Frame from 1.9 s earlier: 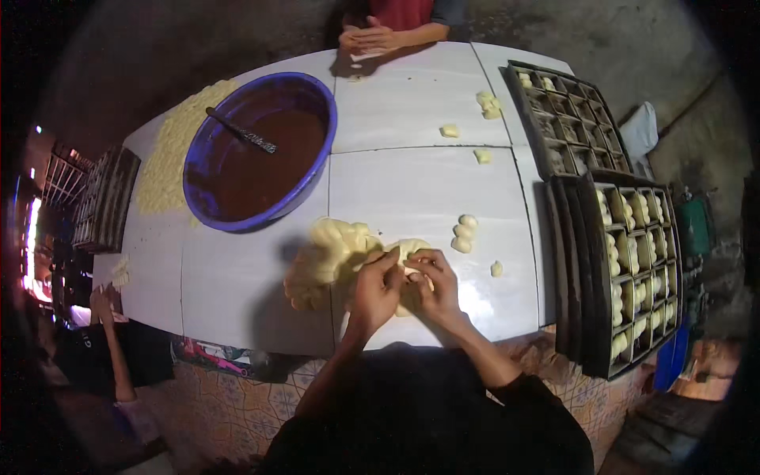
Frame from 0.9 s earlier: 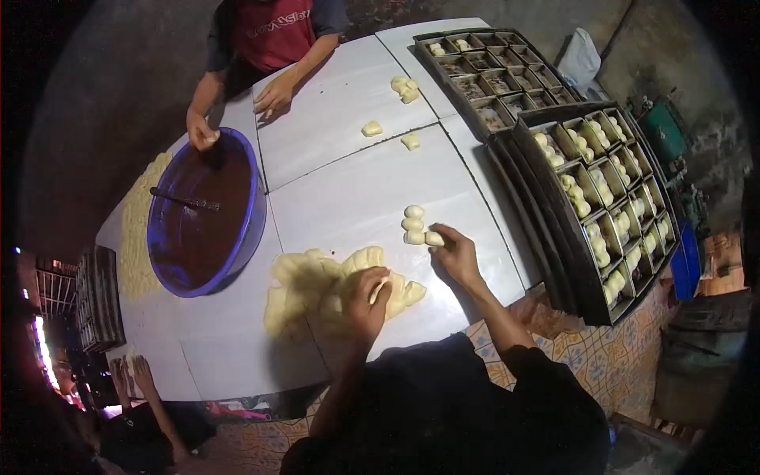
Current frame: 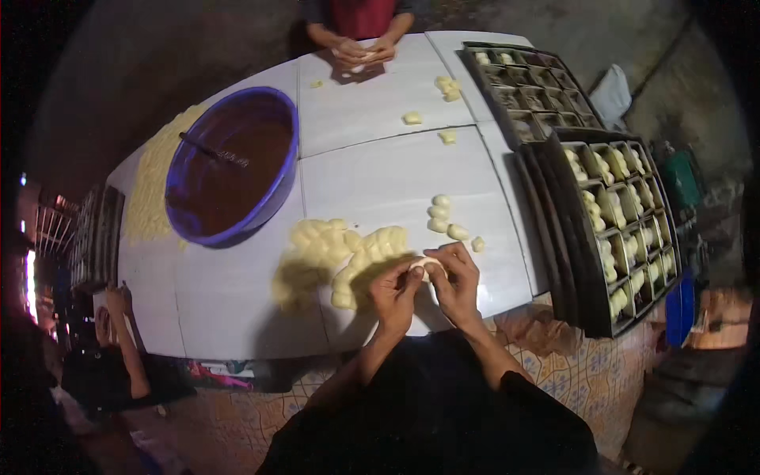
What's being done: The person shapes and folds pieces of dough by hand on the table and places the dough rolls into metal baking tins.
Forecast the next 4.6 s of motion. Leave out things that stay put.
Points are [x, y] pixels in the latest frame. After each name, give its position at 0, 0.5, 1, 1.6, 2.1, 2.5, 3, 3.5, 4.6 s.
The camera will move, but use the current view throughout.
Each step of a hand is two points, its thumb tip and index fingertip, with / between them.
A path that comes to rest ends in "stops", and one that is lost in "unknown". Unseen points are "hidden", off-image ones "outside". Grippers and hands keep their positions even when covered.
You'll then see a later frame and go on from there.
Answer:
pale dough piece: [423, 266] [316, 201] [285, 190] [395, 270] [426, 271] [461, 215] [459, 221] stops
pale dough piece: hidden hidden hidden hidden hidden hidden [390, 247] [432, 251] [306, 196]
left hand: [423, 265]/[421, 253] [249, 202]/[306, 183] [261, 156]/[294, 173] [386, 271]/[386, 262] [430, 268]/[424, 249] [366, 248]/[365, 240] [400, 260]/[379, 225] [425, 269]/[417, 244] [259, 165]/[310, 184]
right hand: [431, 260]/[427, 247] [373, 251]/[368, 201] [364, 228]/[366, 206] [398, 265]/[394, 255] [434, 275]/[421, 256] [472, 211]/[466, 202] [399, 246]/[395, 234] [429, 254]/[431, 229] [357, 225]/[354, 209]

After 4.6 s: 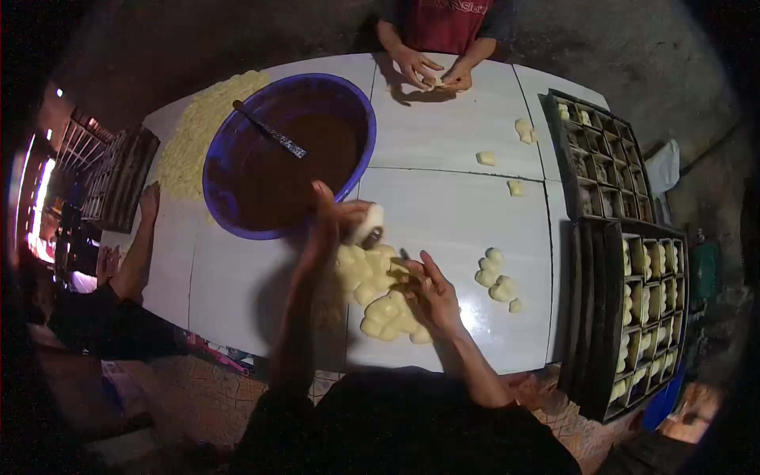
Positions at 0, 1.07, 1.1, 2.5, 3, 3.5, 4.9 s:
pale dough piece: [368, 224] [472, 321] [476, 310] [509, 273] stops
pale dough piece: hidden hidden hidden [463, 323] [416, 272] [336, 184] [464, 265]
left hand: [329, 183]/[379, 217] [483, 323]/[488, 305] [482, 320]/[485, 300] [474, 337]/[473, 320] [315, 253]/[390, 260] [335, 191]/[331, 189] [436, 293]/[433, 274]
right hand: [421, 276]/[416, 252] [492, 317]/[482, 301] [495, 309]/[489, 293] [477, 333]/[479, 315] [435, 328]/[422, 262] [415, 274]/[416, 246] [467, 271]/[467, 260]

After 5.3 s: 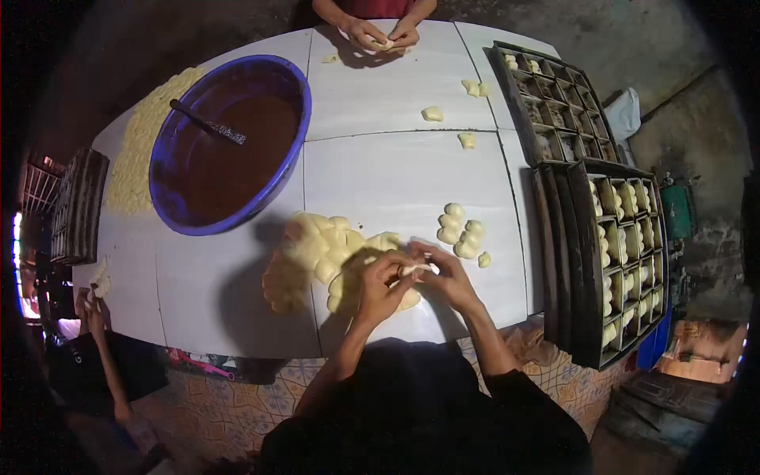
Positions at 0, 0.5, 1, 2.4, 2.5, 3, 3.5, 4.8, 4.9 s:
pale dough piece: [414, 270] [423, 231] [429, 236] stops
pale dough piece: hidden hidden [459, 245] [292, 186] [352, 232] [405, 278] [411, 292] [430, 221] [430, 221]
pale dough piece: hidden hidden hidden hidden hidden hidden hidden [458, 308] [443, 310]
left hand: [415, 273]/[410, 253] [374, 276]/[368, 250] [388, 278]/[379, 243] [260, 153]/[293, 185] [287, 189]/[336, 203] [392, 304]/[389, 286] [410, 295]/[401, 273] [441, 313]/[432, 283] [431, 307]/[423, 288]
right hand: [415, 274]/[409, 250] [431, 245]/[424, 221] [477, 258]/[472, 243] [378, 246]/[381, 216] [372, 248]/[363, 231] [407, 296]/[405, 276] [413, 289]/[412, 260] [451, 302]/[457, 276] [437, 299]/[432, 283]

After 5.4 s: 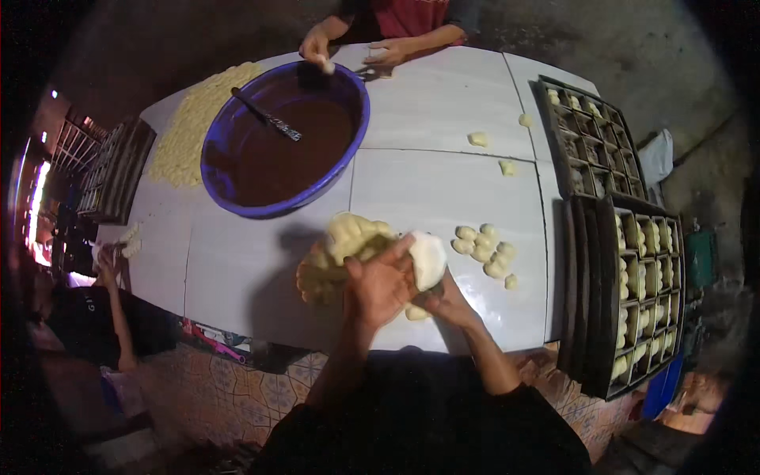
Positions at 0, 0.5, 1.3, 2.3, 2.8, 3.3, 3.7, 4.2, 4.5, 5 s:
pale dough piece: [426, 259] [318, 167] [436, 289] [462, 217] [472, 221] stops
pale dough piece: hidden hidden hidden hidden [493, 291] [441, 303] [379, 199] [350, 175] [412, 247] [455, 286]
left hand: [343, 245]/[393, 232] [313, 141]/[327, 157] [435, 288]/[429, 286] [438, 235]/[430, 226] [433, 318]/[438, 285] [439, 299]/[438, 291] [319, 184]/[362, 177] [326, 149]/[354, 166] [393, 236]/[404, 232] [438, 284]/[447, 274]
right hand: [423, 296]/[421, 235] [408, 257]/[416, 221] [437, 292]/[434, 280] [480, 221]/[478, 199] [487, 297]/[496, 285] [460, 281]/[447, 266] [426, 278]/[408, 240] [422, 241]/[415, 225] [430, 262]/[426, 254] [463, 297]/[464, 279]

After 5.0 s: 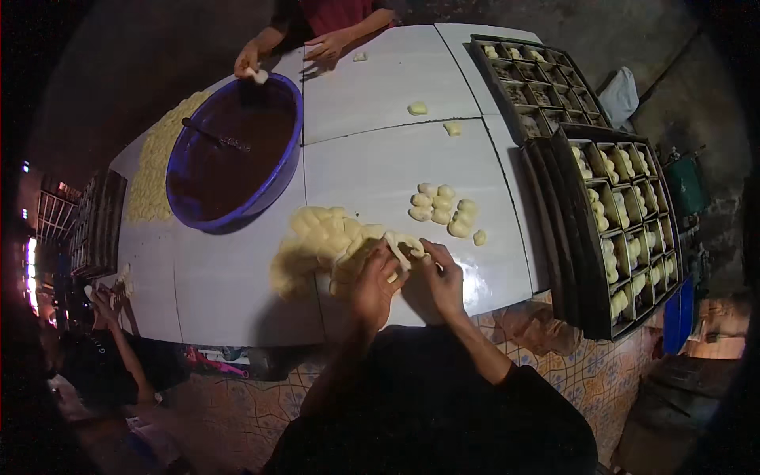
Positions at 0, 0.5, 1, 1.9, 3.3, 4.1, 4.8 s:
pale dough piece: [403, 248] [420, 271] [434, 274] [463, 252] [475, 241] stops
pale dough piece: hidden hidden hidden hidden [400, 279] [259, 161] [388, 258]
left hand: [382, 249]/[395, 239] [416, 271]/[415, 269] [447, 269]/[437, 236] [355, 267]/[358, 265] [400, 276]/[401, 269] [251, 136]/[271, 163] [381, 252]/[382, 236]
right hand: [418, 260]/[417, 243] [428, 267]/[425, 255] [440, 269]/[433, 250] [469, 252]/[475, 230] [413, 264]/[403, 247] [368, 237]/[377, 204] [403, 260]/[402, 247]

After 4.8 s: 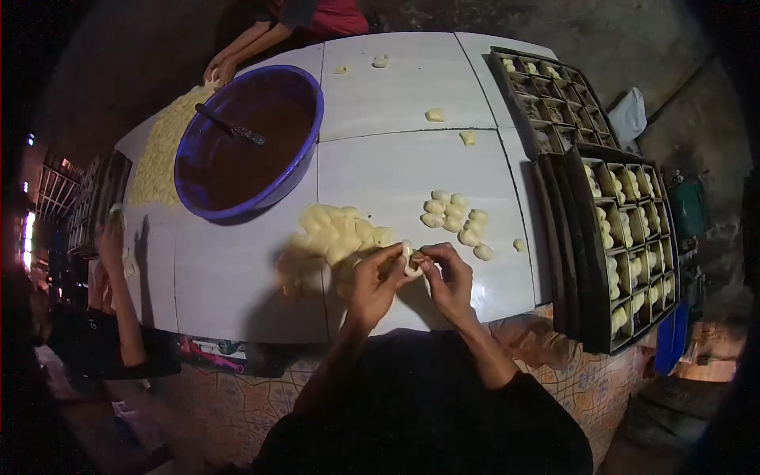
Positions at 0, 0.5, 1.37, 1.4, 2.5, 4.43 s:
pale dough piece: [411, 260] [430, 280] [469, 251] [481, 241] [495, 241] [495, 241]
pale dough piece: hidden hidden hidden hidden [387, 259] [351, 202]
left hand: [401, 254]/[401, 238] [423, 278]/[423, 273] [445, 266]/[443, 232] [439, 259]/[436, 229] [384, 274]/[363, 244] [298, 171]/[340, 181]
right hand: [421, 263]/[421, 250] [440, 278]/[445, 272] [468, 259]/[464, 238] [481, 245]/[480, 227] [390, 255]/[388, 246] [379, 218]/[377, 202]

